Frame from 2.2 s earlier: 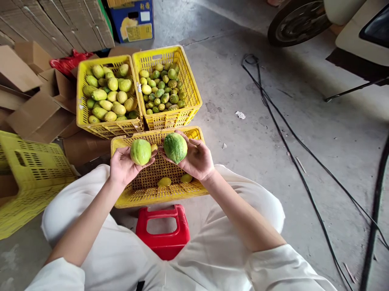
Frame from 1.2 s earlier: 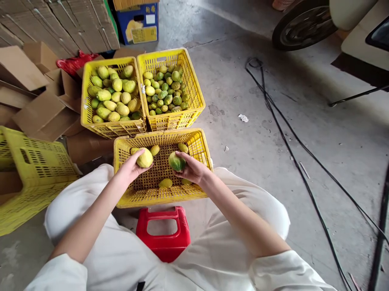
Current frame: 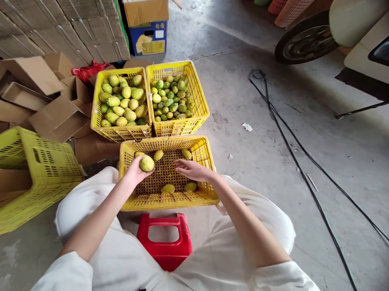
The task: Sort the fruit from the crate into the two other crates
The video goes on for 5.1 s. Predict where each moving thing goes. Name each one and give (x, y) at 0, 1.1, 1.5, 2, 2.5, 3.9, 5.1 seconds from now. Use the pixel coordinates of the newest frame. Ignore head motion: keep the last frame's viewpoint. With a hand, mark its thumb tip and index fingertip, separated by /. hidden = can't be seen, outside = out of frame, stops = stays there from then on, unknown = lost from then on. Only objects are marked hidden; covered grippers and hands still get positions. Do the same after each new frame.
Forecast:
yellow papaya with green tip: (158, 155) (158, 155) (158, 155) (165, 159) (158, 173) (155, 167) (133, 161)
pale yellow bumpy papaya: (187, 154) (187, 154) (187, 154) (180, 163) (174, 172) (189, 163) (193, 171)
left hand: (145, 156)/(144, 154) (139, 161)/(137, 159) (158, 163)/(154, 156) (164, 165)/(163, 158) (163, 179)/(157, 173) (152, 153)/(160, 151) (121, 147)/(135, 147)
right hand: (175, 169)/(170, 165) (193, 183)/(190, 179) (191, 160)/(190, 155) (184, 168)/(179, 161) (170, 174)/(171, 168) (190, 152)/(183, 154) (197, 158)/(187, 159)

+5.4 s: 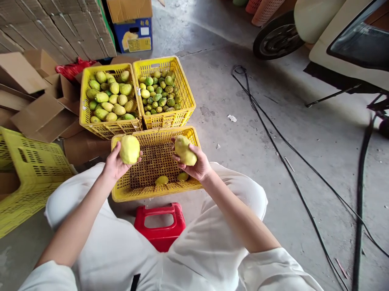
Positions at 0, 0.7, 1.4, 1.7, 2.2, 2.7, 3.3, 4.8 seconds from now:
yellow papaya with green tip: (129, 150) (142, 156) (145, 152) (137, 149) (131, 142) (146, 149) stops
pale yellow bumpy papaya: (185, 150) (181, 159) (176, 156) (179, 159) (179, 148) (173, 150) (173, 152) (177, 148)
left hand: (122, 139)/(132, 140) (138, 145)/(145, 147) (135, 144)/(146, 141) (134, 136)/(143, 138) (125, 134)/(130, 130) (138, 142)/(142, 139) (136, 142)/(142, 141) (133, 141)/(144, 138)
right hand: (185, 144)/(176, 140) (180, 144)/(172, 146) (179, 147)/(171, 144) (177, 147)/(166, 146) (180, 141)/(176, 141) (177, 146)/(171, 143) (177, 147)/(170, 144) (183, 141)/(175, 138)

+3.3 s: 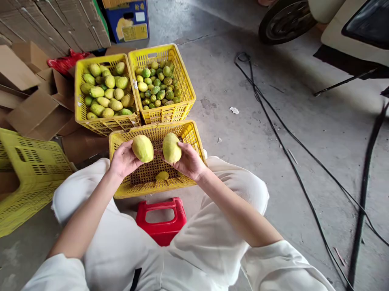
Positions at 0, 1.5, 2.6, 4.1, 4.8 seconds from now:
pale yellow bumpy papaya: (171, 149) (176, 144) (173, 149) (181, 147) (178, 149)
left hand: (133, 139)/(140, 138) (130, 139)/(141, 135) (133, 142)/(143, 141) (134, 138)/(140, 138) (140, 146)/(143, 147)
right hand: (175, 144)/(168, 141) (182, 137)/(174, 134) (180, 139)/(170, 136) (179, 138)/(174, 136) (177, 138)/(171, 141)

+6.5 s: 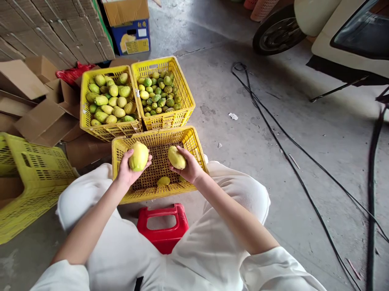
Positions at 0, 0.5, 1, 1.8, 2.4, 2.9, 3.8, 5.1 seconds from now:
yellow papaya with green tip: (139, 156) (145, 155) (138, 149) (142, 156) (137, 154) (137, 158) (136, 157) (141, 164)
pale yellow bumpy papaya: (177, 158) (195, 146) (188, 140) (186, 150) (185, 155) (182, 158) (184, 148) (180, 160)
left hand: (135, 147)/(142, 148) (138, 147)/(143, 142) (129, 143)/(135, 140) (143, 151)/(140, 145) (136, 145)/(140, 145) (133, 147)/(140, 147) (124, 143)/(136, 141) (136, 154)/(139, 154)
right hand: (176, 146)/(173, 150) (194, 137)/(185, 134) (193, 136)/(188, 133) (184, 140)/(181, 140) (184, 141)/(178, 142) (180, 146)/(174, 142) (191, 144)/(183, 133) (179, 154)/(180, 153)

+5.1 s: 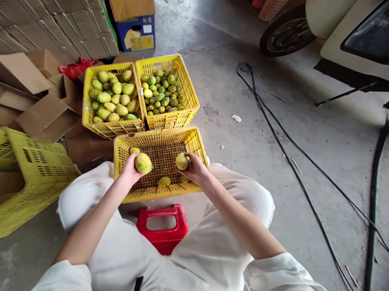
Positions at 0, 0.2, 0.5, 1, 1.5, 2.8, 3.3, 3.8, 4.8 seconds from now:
yellow papaya with green tip: (143, 163) (145, 164) (147, 162) (148, 179) (105, 62) (117, 88) stops
pale yellow bumpy papaya: (182, 161) (180, 149) (166, 78) (170, 87) stops
yellow ridged papaya: (164, 181) (164, 181) (164, 181) (164, 181) (164, 181) (167, 180) (165, 175) (140, 152) (147, 146)
green and pale yellow papaya: (185, 179) (185, 179) (185, 179) (185, 179) (185, 179) (187, 177) (180, 174) (178, 148) (190, 145)
left hand: (139, 154)/(142, 154) (140, 155)/(142, 154) (139, 153)/(140, 153) (143, 166)/(147, 167) (23, 62)/(59, 69) (168, 178)/(167, 177) (171, 174)/(166, 173) (142, 143)/(147, 142) (143, 134)/(150, 134)
right hand: (183, 155)/(184, 154) (181, 137)/(180, 137) (209, 83)/(190, 74) (170, 205)/(170, 190) (172, 206)/(171, 190) (182, 180)/(182, 176) (175, 171)/(176, 171) (175, 133)/(169, 139) (189, 135)/(182, 133)

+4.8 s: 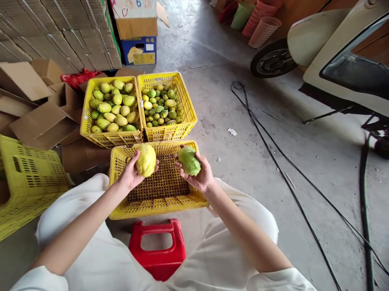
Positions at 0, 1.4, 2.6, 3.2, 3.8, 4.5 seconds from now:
yellow ridged papaya: (145, 160) (144, 161) (142, 149) (144, 152) (146, 154) (151, 153)
green and pale yellow papaya: (189, 161) (182, 163) (188, 154) (185, 156) (183, 164) (178, 157)
left hand: (143, 148)/(149, 148) (140, 148)/(149, 151) (135, 138)/(143, 140) (137, 140)/(143, 139) (139, 142)/(148, 144) (139, 146)/(149, 143)
right hand: (189, 151)/(182, 148) (184, 147)/(177, 148) (192, 141)/(182, 145) (188, 143)/(179, 146) (185, 149)/(174, 151) (187, 149)/(176, 142)

